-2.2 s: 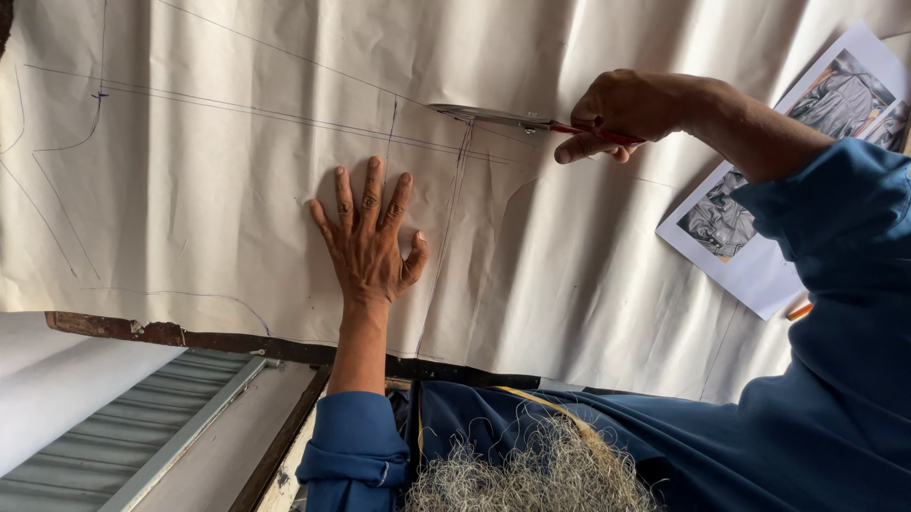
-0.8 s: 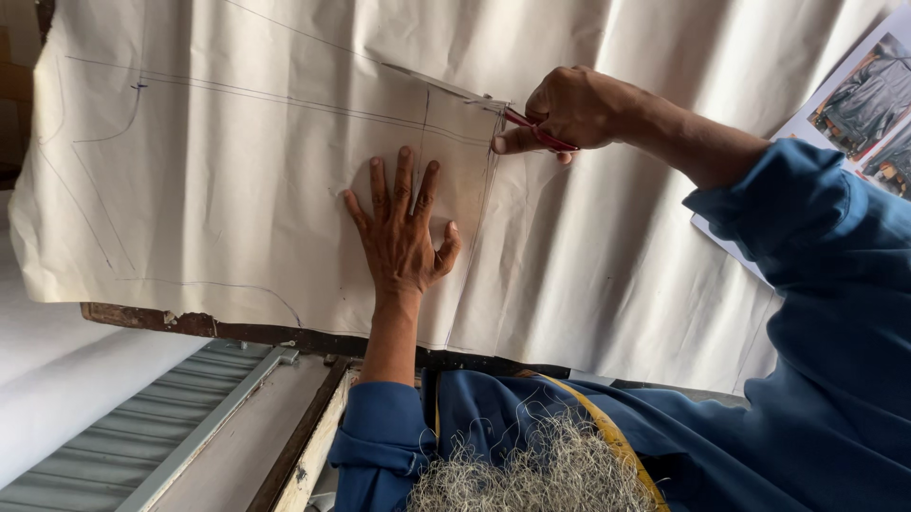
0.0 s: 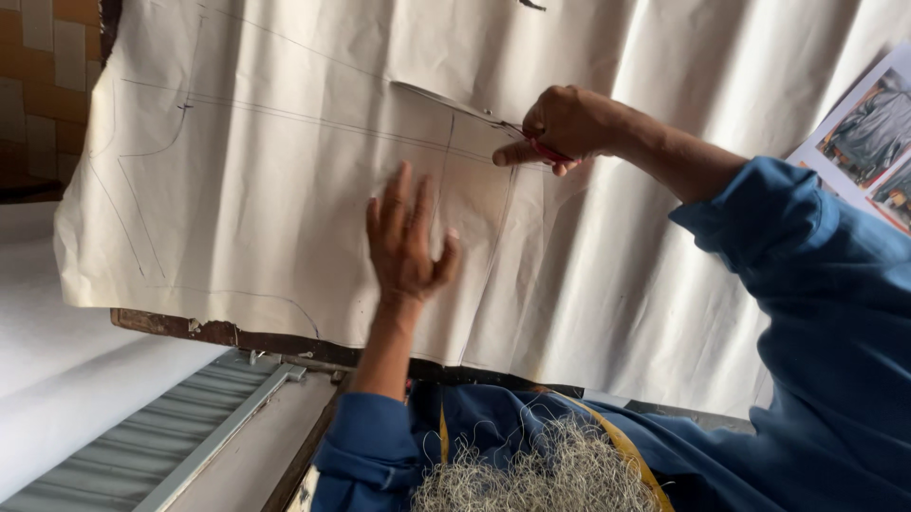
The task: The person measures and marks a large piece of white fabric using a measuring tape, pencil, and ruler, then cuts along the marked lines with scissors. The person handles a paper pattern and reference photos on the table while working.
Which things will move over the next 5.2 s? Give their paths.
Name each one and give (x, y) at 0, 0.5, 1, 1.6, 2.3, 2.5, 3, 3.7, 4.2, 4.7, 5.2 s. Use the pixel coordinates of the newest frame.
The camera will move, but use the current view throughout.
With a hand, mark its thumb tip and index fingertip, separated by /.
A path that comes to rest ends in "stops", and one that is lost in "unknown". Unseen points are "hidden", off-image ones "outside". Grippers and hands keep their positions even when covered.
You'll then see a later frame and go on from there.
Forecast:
red-handled scissors: (495, 121) (481, 98) (528, 122) (570, 171) (526, 153) (517, 153) (507, 147) (570, 165) (594, 318) (568, 371) (558, 317)
white marked pattern piece: (299, 192) (299, 192) (299, 192) (306, 200) (334, 250) (333, 258) (325, 262) (325, 262) (332, 213) (329, 249) (338, 268)
left hand: (441, 210)/(418, 159) (340, 113)/(283, 53) (421, 182)/(364, 112) (381, 222)/(381, 248) (527, 297)/(528, 285) (527, 298)/(527, 286) (385, 180)/(322, 144) (328, 214)/(258, 180) (143, 283)/(99, 284) (130, 306)/(88, 290) (101, 320)/(104, 323)
right hand: (501, 158)/(552, 161) (491, 133)/(541, 142) (550, 153)/(588, 173) (586, 202)/(613, 221) (542, 184)/(582, 196) (540, 183)/(581, 190) (524, 180)/(573, 185) (604, 194)/(622, 205) (591, 367)/(595, 359) (555, 402)/(557, 405) (560, 356)/(566, 357)

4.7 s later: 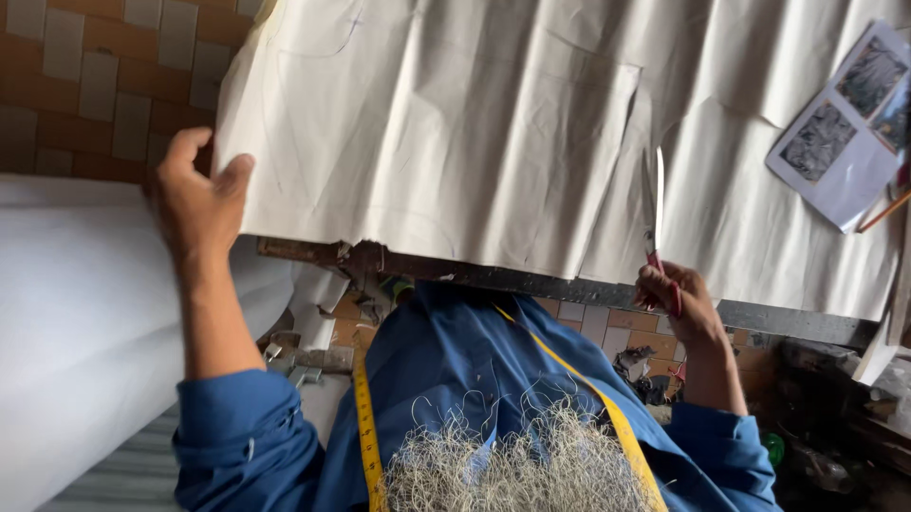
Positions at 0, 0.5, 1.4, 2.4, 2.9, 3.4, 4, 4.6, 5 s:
red-handled scissors: (653, 245) (644, 200) (686, 107) (620, 36) (596, 46) (551, 30) (517, 22) (474, 16) (465, 16)
white marked pattern piece: (420, 142) (427, 162) (403, 181) (413, 176) (421, 185) (418, 189) (432, 190) stops
left hand: (245, 167)/(208, 143) (216, 178)/(225, 176) (487, 280)/(451, 266) (481, 294)/(460, 282) (492, 296)/(465, 282) (495, 301)/(474, 287) (507, 305)/(482, 286) (513, 311)/(494, 293) (515, 307)/(488, 287)
right hand: (647, 271)/(639, 286) (649, 227)/(644, 241) (685, 134)/(679, 147) (632, 58)/(643, 85) (593, 70)/(614, 88) (552, 62)/(591, 73) (519, 52)/(555, 64) (480, 47)/(521, 53) (472, 53)/(511, 54)

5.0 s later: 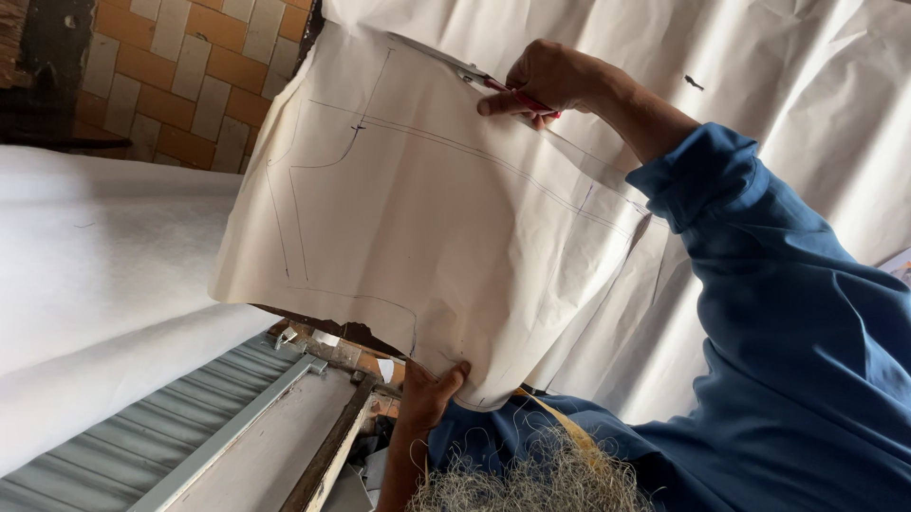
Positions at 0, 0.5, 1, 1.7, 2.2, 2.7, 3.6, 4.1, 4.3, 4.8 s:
red-handled scissors: (474, 74) (452, 51) (606, 29) outside outside stops
orange pencil: outside outside outside outside outside (843, 326) (681, 218) (672, 194) (660, 192) (662, 188)
white marked pattern piece: (424, 220) (426, 213) (398, 193) (508, 198) (531, 206) (523, 202) (625, 290) (635, 298) stops
left hand: (464, 368)/(449, 336) (468, 376)/(454, 346) (402, 333)/(372, 296) (388, 134)/(387, 95) (504, 226)/(501, 170) (479, 216)/(486, 177) (501, 244)/(502, 209) (567, 206)/(609, 166) (572, 204)/(609, 162) (576, 200)/(611, 159)
right hand: (476, 111)/(522, 118) (441, 78)/(496, 97) (578, 70)/(602, 92) (708, 334)/(748, 326) (869, 386)/(904, 373) outside/(906, 362) (684, 222)/(681, 213) (664, 196)/(677, 183) (651, 195)/(663, 182) (652, 186)/(662, 173)

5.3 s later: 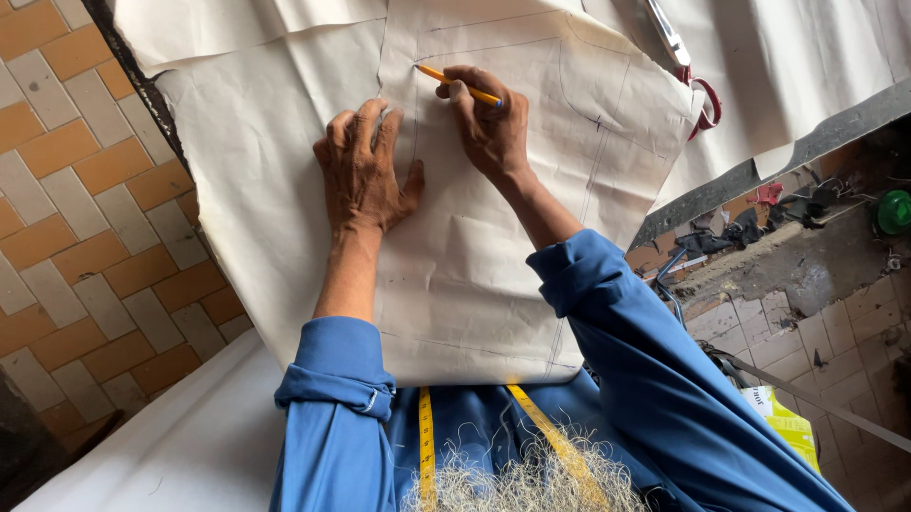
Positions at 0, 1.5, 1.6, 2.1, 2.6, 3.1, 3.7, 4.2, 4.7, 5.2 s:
orange pencil: (458, 85) (477, 98) (479, 94) (477, 112) (475, 132) (476, 156) (472, 186) (461, 222) (718, 53) (578, 100)
white marked pattern piece: (512, 195) (512, 195) (512, 195) (512, 195) (512, 195) (512, 195) (512, 195) (512, 195) (512, 195) (391, 252)
left hand: (413, 168)/(398, 115) (368, 151)/(394, 110) (368, 152)/(392, 110) (368, 150)/(391, 107) (366, 148)/(389, 105) (364, 151)/(384, 108) (362, 142)/(390, 97) (368, 135)/(381, 96) (431, 303)/(390, 269) (297, 366)/(256, 363)
right hand: (460, 83)/(449, 71) (482, 86)/(466, 97) (483, 86)/(467, 98) (482, 106)/(465, 113) (481, 129)/(462, 127) (482, 154)/(463, 152) (471, 195)/(457, 182) (461, 229)/(450, 218) (696, 101)/(701, 64) (590, 181)/(587, 166)

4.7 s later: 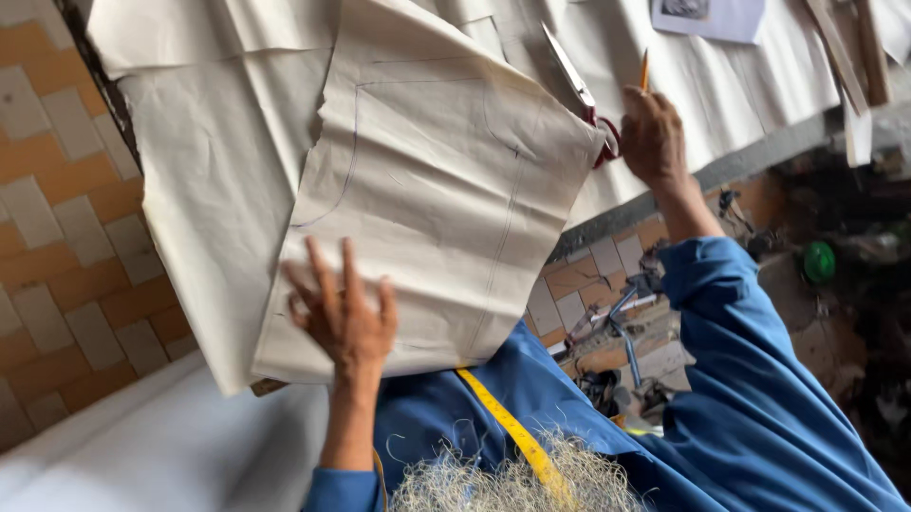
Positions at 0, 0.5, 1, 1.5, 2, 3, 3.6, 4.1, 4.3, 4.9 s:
red-handled scissors: (587, 102) (587, 102) (531, 133) (548, 262) (467, 299) (438, 285) (423, 272) (420, 269) (425, 273) (427, 265)
orange pencil: (643, 78) (528, 103) stops
white marked pattern piece: (420, 199) (348, 226) (310, 223) (229, 277) (239, 286) (242, 295) (241, 296) (239, 291) (248, 285) (233, 301)
left hand: (385, 280)/(345, 243) (236, 349)/(190, 345) (162, 287)/(152, 289) (322, 242)/(287, 197) (318, 236)/(291, 192) (320, 235)/(287, 190) (320, 239)/(287, 195) (359, 363)/(317, 295) (299, 406)/(296, 358) (278, 430)/(278, 397)
right hand: (626, 114)/(630, 83) (537, 173)/(534, 159) (524, 206)/(538, 189) (537, 317)/(543, 312) (465, 347)/(487, 341) (422, 328)/(449, 333) (402, 313)/(439, 326) (399, 311)/(431, 326) (408, 304)/(436, 320) (417, 294)/(432, 305)

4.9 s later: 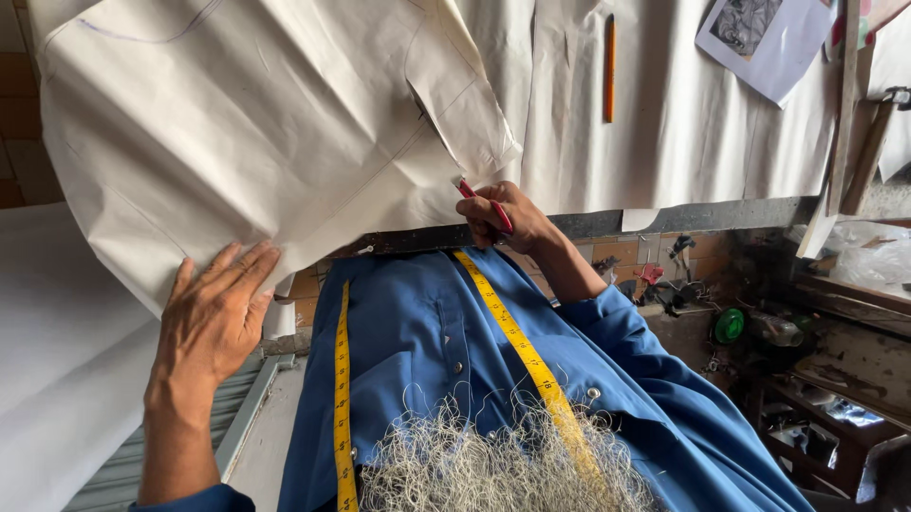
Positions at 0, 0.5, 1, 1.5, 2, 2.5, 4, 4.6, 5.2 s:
red-handled scissors: (461, 185) (440, 178) (420, 167) (438, 212) (410, 223) (399, 202) (460, 202) (446, 180) (441, 174)
white marked pattern piece: (263, 128) (249, 145) (242, 166) (247, 181) (239, 191) (233, 182) (198, 108) (229, 120) (230, 122)
left hand: (270, 288)/(276, 255) (277, 309)/(285, 281) (295, 321)/(300, 287) (322, 345)/(324, 304) (327, 358)/(329, 313) (327, 363)/(331, 321) (276, 181)/(284, 145) (382, 94)/(371, 36) (392, 100)/(380, 45)
right hand: (463, 201)/(471, 219) (441, 198)/(457, 220) (420, 199)/(434, 224) (417, 212)/(411, 226) (380, 203)/(374, 205) (381, 171)/(373, 191) (479, 225)/(481, 254) (441, 210)/(461, 239) (434, 206)/(455, 238)

